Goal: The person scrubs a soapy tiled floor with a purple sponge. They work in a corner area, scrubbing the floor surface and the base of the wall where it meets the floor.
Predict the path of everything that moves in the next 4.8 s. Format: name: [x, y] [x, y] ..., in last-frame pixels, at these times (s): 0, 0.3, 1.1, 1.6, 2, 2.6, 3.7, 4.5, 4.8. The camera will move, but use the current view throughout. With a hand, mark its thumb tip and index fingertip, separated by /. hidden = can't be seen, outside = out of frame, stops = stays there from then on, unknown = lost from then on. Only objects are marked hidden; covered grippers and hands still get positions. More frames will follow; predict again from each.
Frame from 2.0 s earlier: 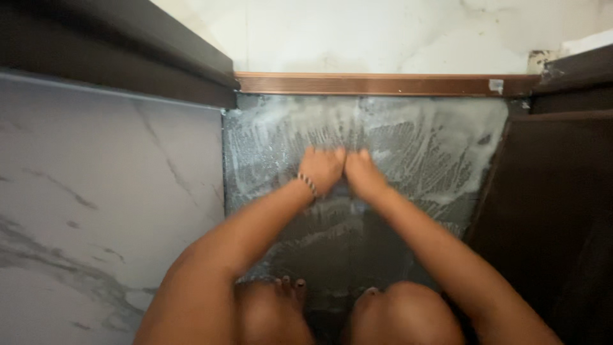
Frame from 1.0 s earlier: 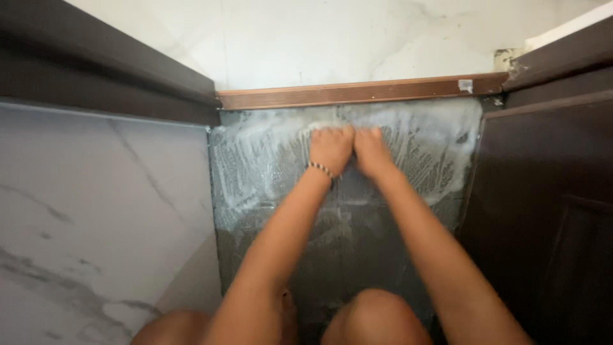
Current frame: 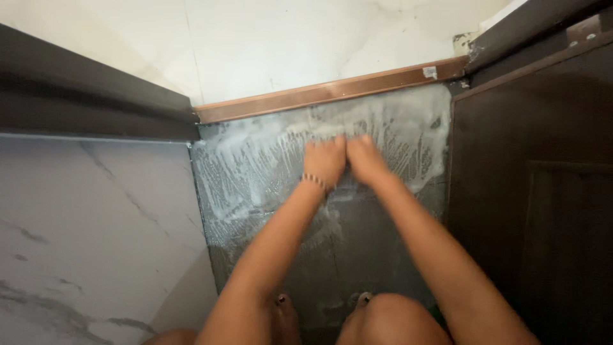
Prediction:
purple scrub brush: hidden hidden hidden hidden hidden [385, 173] [393, 122] [425, 146] [433, 128]
left hand: [343, 152]/[341, 154] [348, 167]/[346, 167] [371, 155]/[369, 158] [379, 164]/[377, 165] [400, 112]/[397, 115] [386, 176]/[387, 165] [337, 202]/[313, 144] stops
right hand: [347, 161]/[345, 155] [357, 175]/[352, 169] [379, 166]/[377, 164] [382, 180]/[375, 173] [390, 127]/[385, 125] [387, 179]/[385, 175] [391, 148]/[409, 135] [401, 159]/[427, 166] [412, 143]/[433, 148]

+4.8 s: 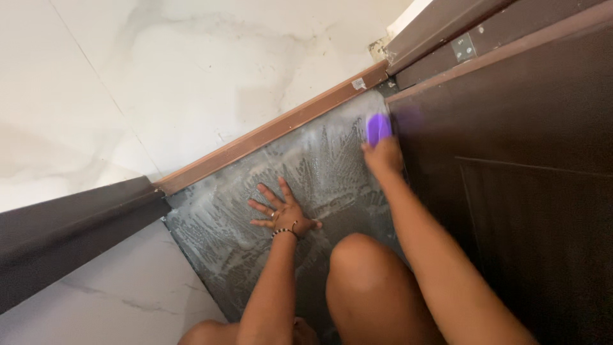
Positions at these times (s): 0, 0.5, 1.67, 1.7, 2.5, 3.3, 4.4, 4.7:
purple scrub brush: [379, 131] [377, 123] [340, 142] [339, 152] [314, 144] [317, 186] [296, 168] [303, 213]
left hand: [321, 231]/[280, 185] [318, 230]/[277, 182] [318, 230]/[278, 183] [318, 231]/[277, 183] [313, 230]/[278, 182] [317, 230]/[277, 180] [292, 165]/[288, 164] [296, 209]/[293, 210]
right hand: [366, 150]/[385, 148] [363, 142]/[386, 138] [352, 166]/[360, 150] [354, 174]/[361, 157] [329, 162]/[333, 145] [338, 199]/[338, 190] [299, 163]/[297, 160] [311, 208]/[308, 205]

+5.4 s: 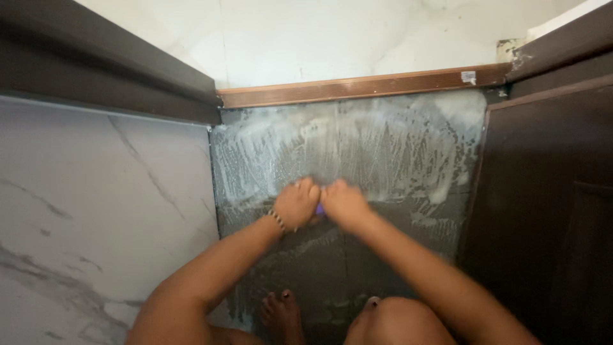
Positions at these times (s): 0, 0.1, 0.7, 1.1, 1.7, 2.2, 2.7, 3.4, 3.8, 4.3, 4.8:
purple scrub brush: [320, 207] [315, 206] [319, 188] [327, 134] [345, 168] [353, 186] [367, 150] [374, 134] [373, 191] [388, 154] [358, 138]
left hand: [319, 200]/[315, 201] [319, 198]/[314, 199] [321, 183]/[316, 176] [330, 147]/[324, 119] [346, 162]/[345, 149] [356, 173]/[352, 171] [373, 130]/[366, 131] [379, 120]/[373, 120] [374, 181]/[372, 179] [395, 152]/[387, 139] [365, 141]/[357, 128]
right hand: [331, 207]/[331, 206] [329, 206]/[329, 204] [330, 186]/[329, 185] [330, 132]/[328, 127] [350, 169]/[345, 164] [361, 185]/[356, 180] [372, 147]/[369, 140] [375, 149]/[372, 123] [380, 191]/[377, 188] [384, 155]/[385, 153] [360, 133]/[358, 135]

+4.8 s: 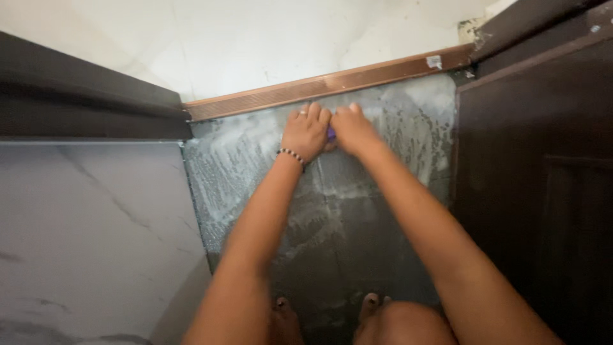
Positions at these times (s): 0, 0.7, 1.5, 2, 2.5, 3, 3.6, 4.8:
purple scrub brush: [331, 133] [328, 148] [305, 143] [302, 203] [286, 161] [270, 153] [262, 191] [302, 168]
left hand: [339, 135]/[329, 123] [336, 156]/[326, 136] [318, 147]/[304, 131] [305, 199]/[300, 198] [283, 149]/[279, 148] [282, 159]/[266, 142] [269, 194]/[257, 185] [307, 171]/[296, 157]
right hand: [334, 128]/[332, 130] [331, 141]/[329, 143] [313, 136]/[310, 136] [317, 199]/[313, 199] [293, 155]/[291, 155] [277, 147]/[277, 147] [279, 192]/[274, 188] [305, 166]/[300, 155]

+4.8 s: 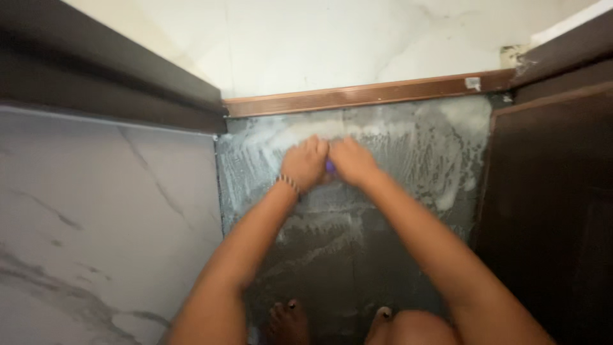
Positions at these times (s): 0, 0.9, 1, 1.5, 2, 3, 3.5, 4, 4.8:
purple scrub brush: [329, 166] [361, 192] [364, 200] [373, 159] [389, 175] [439, 109] [431, 156] [443, 151] [455, 169]
left hand: [335, 169]/[326, 154] [367, 196]/[360, 182] [366, 214]/[363, 194] [380, 164]/[376, 140] [383, 177]/[393, 155] [387, 117]/[410, 105] [401, 149]/[410, 134] [438, 159]/[435, 157] [448, 176]/[440, 183]
right hand: [331, 165]/[328, 154] [365, 198]/[366, 188] [375, 203]/[375, 199] [378, 142]/[379, 141] [389, 181]/[386, 165] [389, 156]/[397, 145] [396, 163]/[402, 154] [412, 160]/[420, 153] [432, 171]/[440, 166]

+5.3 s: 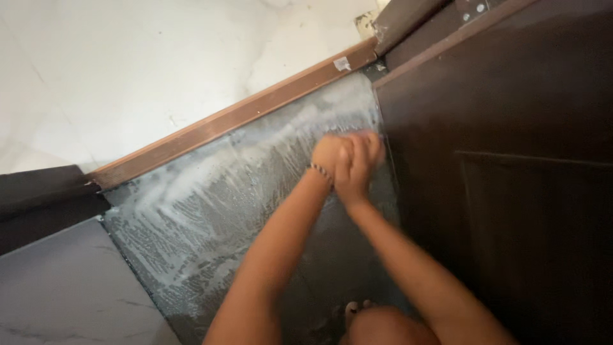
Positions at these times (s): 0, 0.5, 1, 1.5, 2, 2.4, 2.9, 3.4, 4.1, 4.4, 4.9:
purple scrub brush: [364, 137] [368, 131] [352, 122] [351, 156] [327, 199] [295, 134] [282, 159] [287, 196] [262, 194] [239, 157] [245, 201]
left hand: [362, 149]/[357, 156] [362, 143]/[357, 148] [349, 141]/[343, 145] [332, 169]/[326, 173] [323, 208]/[316, 206] [290, 151]/[282, 158] [281, 178]/[274, 172] [283, 213]/[278, 218] [264, 213]/[260, 215] [250, 184]/[246, 187] [252, 223]/[248, 213]
right hand: [343, 151]/[348, 140] [345, 140]/[351, 128] [332, 137]/[335, 127] [313, 172]/[316, 165] [293, 223]/[296, 211] [253, 168]/[256, 150] [250, 204]/[250, 185] [260, 237]/[258, 221] [244, 245]/[242, 232] [220, 213]/[219, 199] [233, 259]/[230, 244]

